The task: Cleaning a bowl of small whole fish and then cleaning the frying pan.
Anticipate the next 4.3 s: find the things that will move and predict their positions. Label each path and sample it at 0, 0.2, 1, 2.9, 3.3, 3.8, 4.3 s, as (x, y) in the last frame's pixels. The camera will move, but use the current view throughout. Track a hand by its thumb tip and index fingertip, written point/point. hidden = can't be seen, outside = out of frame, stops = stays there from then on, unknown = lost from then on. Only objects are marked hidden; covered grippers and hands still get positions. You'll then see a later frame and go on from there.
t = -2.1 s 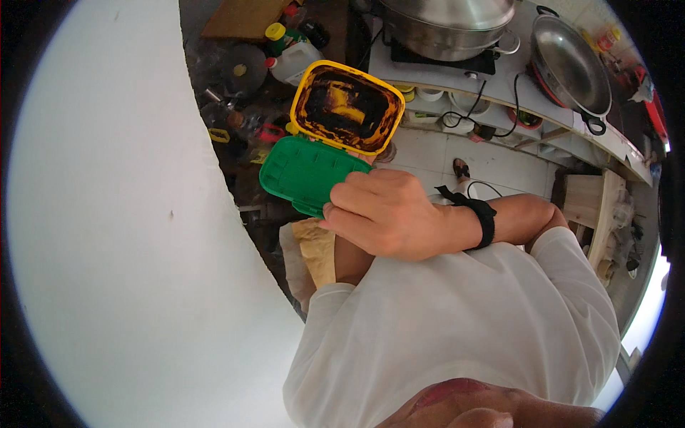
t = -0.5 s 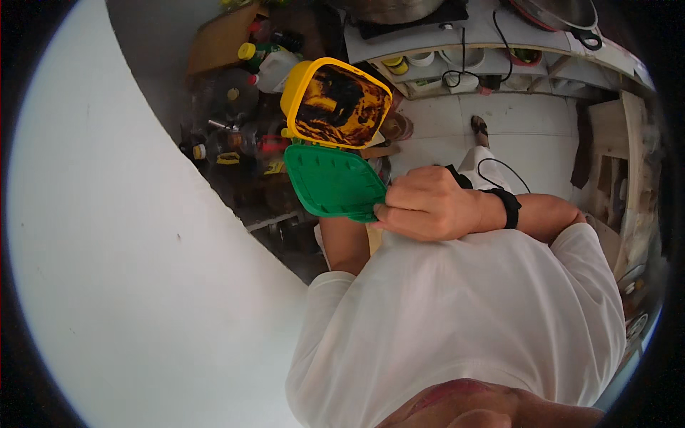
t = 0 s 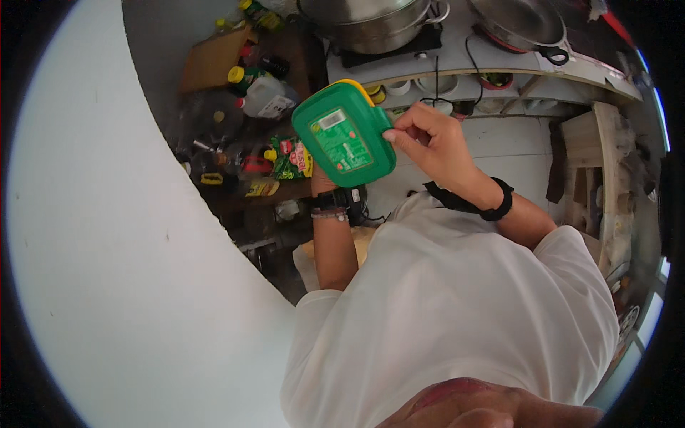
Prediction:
yellow sauce tub with green lid: (344, 133) (385, 115) (552, 161) (275, 36) (271, 40) stops
green and yellow soybean paste pouch: (291, 158) (291, 158) (291, 158) (297, 162) (300, 169) (304, 165) (311, 199)
left hand: (319, 127)/(341, 112) (359, 111)/(383, 105) (523, 130)/(538, 162) (292, 171)/(280, 171) (290, 166)/(288, 164) (298, 162)/(291, 160) (298, 187)/(293, 176)
right hand: (390, 140)/(401, 135) (432, 127)/(442, 126) (544, 196)/(558, 124) (286, 47)/(305, 29) (277, 168)/(292, 155) (283, 165)/(293, 150) (268, 198)/(268, 189)

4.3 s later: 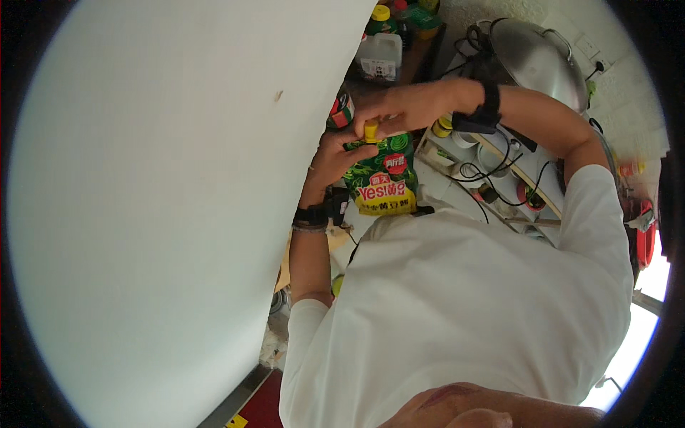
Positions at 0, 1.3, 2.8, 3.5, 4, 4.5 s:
green and yellow soybean paste pouch: (383, 174) (356, 140) (368, 133) stops
steel frying pan with black handles: (607, 166) (607, 166) (607, 166) (607, 166) (607, 166) (595, 175)
left hand: (374, 154)/(375, 140) (357, 138)/(352, 129) (354, 147)/(331, 129) (338, 143)/(320, 132) (378, 186)/(374, 187) (450, 202)/(448, 195)
right hand: (374, 145)/(367, 135) (365, 122)/(345, 122) (444, 148)/(442, 138) (506, 260)/(509, 252) (516, 289)/(517, 286) (583, 210)/(579, 206)

